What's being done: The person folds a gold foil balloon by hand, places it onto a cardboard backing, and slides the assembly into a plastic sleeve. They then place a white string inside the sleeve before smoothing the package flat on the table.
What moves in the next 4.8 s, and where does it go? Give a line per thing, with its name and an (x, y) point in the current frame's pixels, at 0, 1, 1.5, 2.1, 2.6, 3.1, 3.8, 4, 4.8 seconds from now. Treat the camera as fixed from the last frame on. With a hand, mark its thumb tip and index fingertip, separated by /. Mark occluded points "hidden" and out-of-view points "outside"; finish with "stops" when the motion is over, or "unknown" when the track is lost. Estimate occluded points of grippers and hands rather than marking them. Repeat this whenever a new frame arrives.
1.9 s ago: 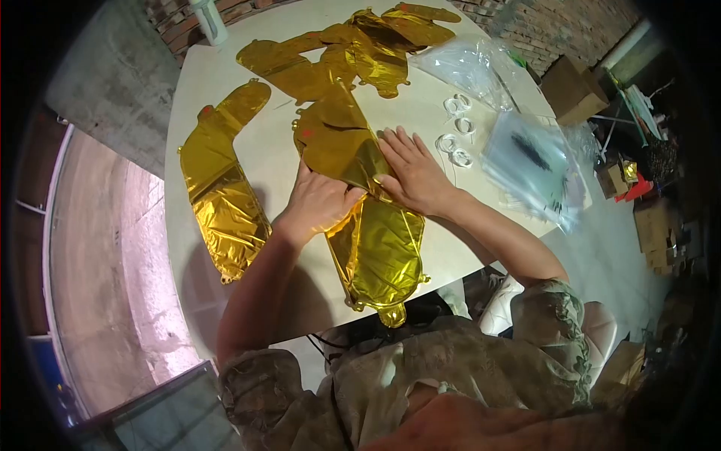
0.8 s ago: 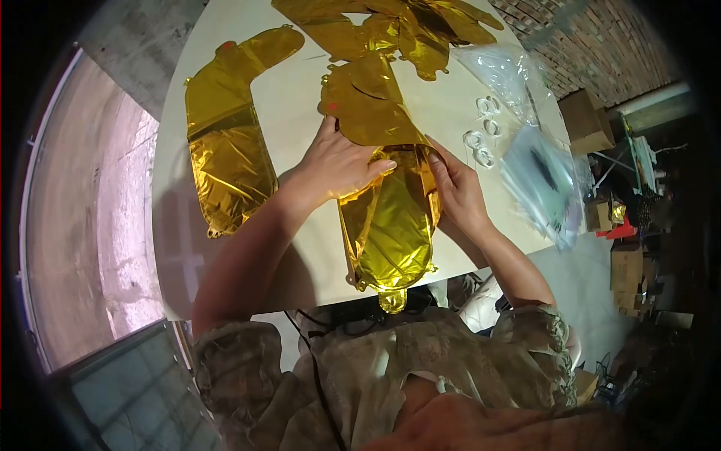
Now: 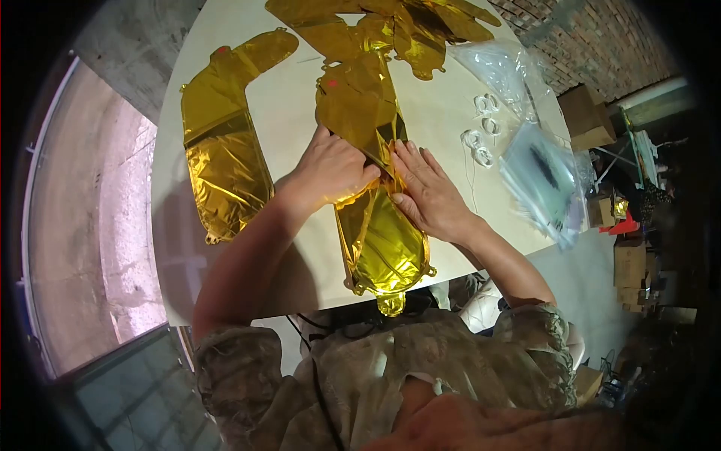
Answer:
left hand: (374, 165)/(377, 138) (379, 151)/(382, 130) (379, 160)/(376, 139) (377, 153)/(370, 124) (360, 119)/(356, 100) (368, 117)/(368, 87) unknown
right hand: (396, 196)/(394, 152) (394, 201)/(386, 162) (395, 139)/(395, 103) (390, 130)/(385, 98) (379, 132)/(379, 98) (377, 136)/(378, 97) (401, 187)/(393, 142) (375, 143)/(380, 101) unknown

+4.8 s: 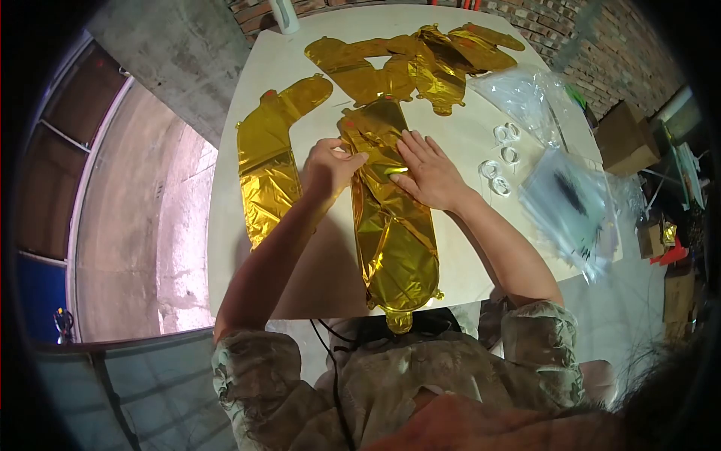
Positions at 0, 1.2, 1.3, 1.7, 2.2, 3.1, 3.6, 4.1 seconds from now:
left hand: (365, 157)/(335, 144) (373, 168)/(351, 148) (373, 175)/(353, 150) (372, 172)/(372, 137) (364, 156)/(367, 143) (371, 163)/(367, 152) (356, 136)/(333, 130) (356, 137)/(336, 127)

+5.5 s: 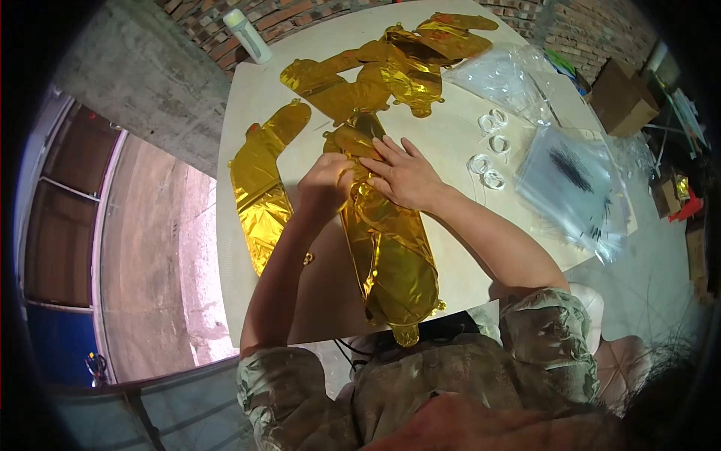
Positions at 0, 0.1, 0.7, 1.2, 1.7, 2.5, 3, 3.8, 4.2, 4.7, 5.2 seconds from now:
gold foil balloon: (382, 221) (383, 222) (383, 225) (382, 225) (382, 223) (379, 223) (376, 221) (368, 156) (364, 165) stops
left hand: (351, 175)/(350, 163) (355, 187)/(354, 171) (355, 204)/(357, 180) (356, 208)/(359, 187) (357, 186)/(357, 159) (353, 184)/(359, 163) (353, 185)/(360, 164) (358, 190)/(362, 164) (355, 188)/(358, 160) (343, 181)/(346, 162) (344, 201)/(339, 206)
right hand: (373, 182)/(366, 156) (373, 182)/(366, 157) (371, 185)/(364, 160) (372, 181)/(362, 154) (375, 176)/(366, 163) (423, 236)/(399, 207) (415, 234)/(372, 222) (399, 160)/(389, 176) (390, 165)/(388, 176) (388, 160)/(387, 170) (390, 159)/(387, 170)

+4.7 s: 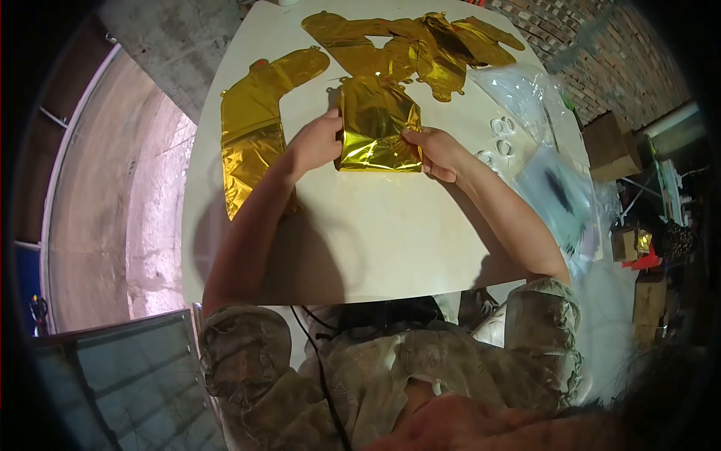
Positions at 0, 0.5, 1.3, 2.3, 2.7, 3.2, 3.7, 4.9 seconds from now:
gold foil balloon: (380, 126) (379, 127) (379, 126) (381, 122) (376, 121) (373, 126) hidden (378, 112)
left hand: (350, 138)/(357, 121) (351, 156)/(339, 162) (347, 149)/(337, 159) (379, 179)/(388, 146) (380, 184)/(386, 149) (212, 86)/(247, 69) (235, 124)/(252, 115) (393, 161)/(380, 122)
right hand: (403, 130)/(398, 139) (405, 129)/(398, 140) (414, 158)/(424, 132) (412, 155)/(422, 134) (409, 153)/(411, 122) (395, 166)/(387, 136) unknown

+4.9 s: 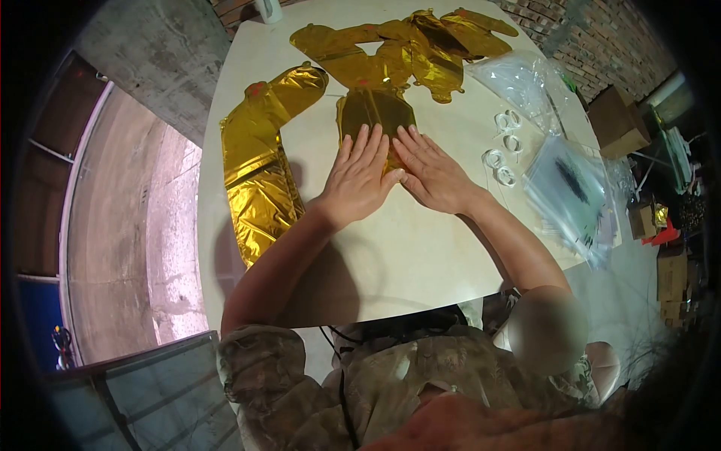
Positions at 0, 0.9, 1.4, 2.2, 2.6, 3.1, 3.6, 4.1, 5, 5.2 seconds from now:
gold foil balloon: (377, 124) (383, 131) (385, 127) (433, 232) (434, 236) (435, 235) (432, 237) (434, 236) (434, 241) (432, 243)
left hand: (398, 173)/(381, 135) (399, 173)/(381, 135) (386, 156)/(361, 118) (398, 234)/(409, 224) (431, 205)/(440, 173) (433, 211)/(441, 176) stops
right hand: (402, 175)/(397, 138) (396, 126)/(406, 125) (398, 138)/(403, 129) (464, 217)/(458, 209) (464, 220)/(458, 211) (489, 222)/(477, 210) (488, 225)/(472, 215) (494, 221)/(472, 211) (586, 137)/(593, 143) (593, 138)/(594, 145)

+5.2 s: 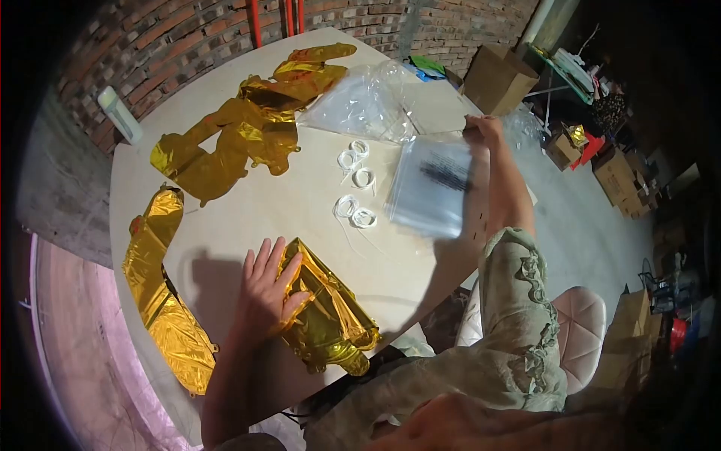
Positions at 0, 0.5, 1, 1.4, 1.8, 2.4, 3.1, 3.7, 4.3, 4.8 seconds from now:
gold foil balloon: (323, 312) (323, 308) (342, 337) (337, 333) (338, 331) (338, 331) (335, 337) (330, 322) (322, 307) (317, 306)
white cardboard backing: hidden (477, 68) (309, 286) (300, 268) (301, 272) (295, 283) (287, 278) (287, 279) (284, 270) (280, 263)
left hand: (303, 294)/(297, 256) (302, 291)/(294, 255) (295, 294)/(294, 263) (249, 264)/(249, 238) (205, 253)/(205, 230) (305, 295)/(302, 266) (298, 292)/(298, 264) (299, 293)/(299, 264) (285, 290)/(289, 263) (294, 361)/(267, 300)
right hand: (464, 114)/(468, 119) (509, 80)/(501, 77) (314, 214)/(311, 217) (309, 202)/(308, 205) (303, 209)/(304, 207) (297, 219)/(291, 207) (368, 313)/(338, 322) (344, 295)/(326, 286) (336, 286)/(318, 280) (333, 286)/(316, 280)

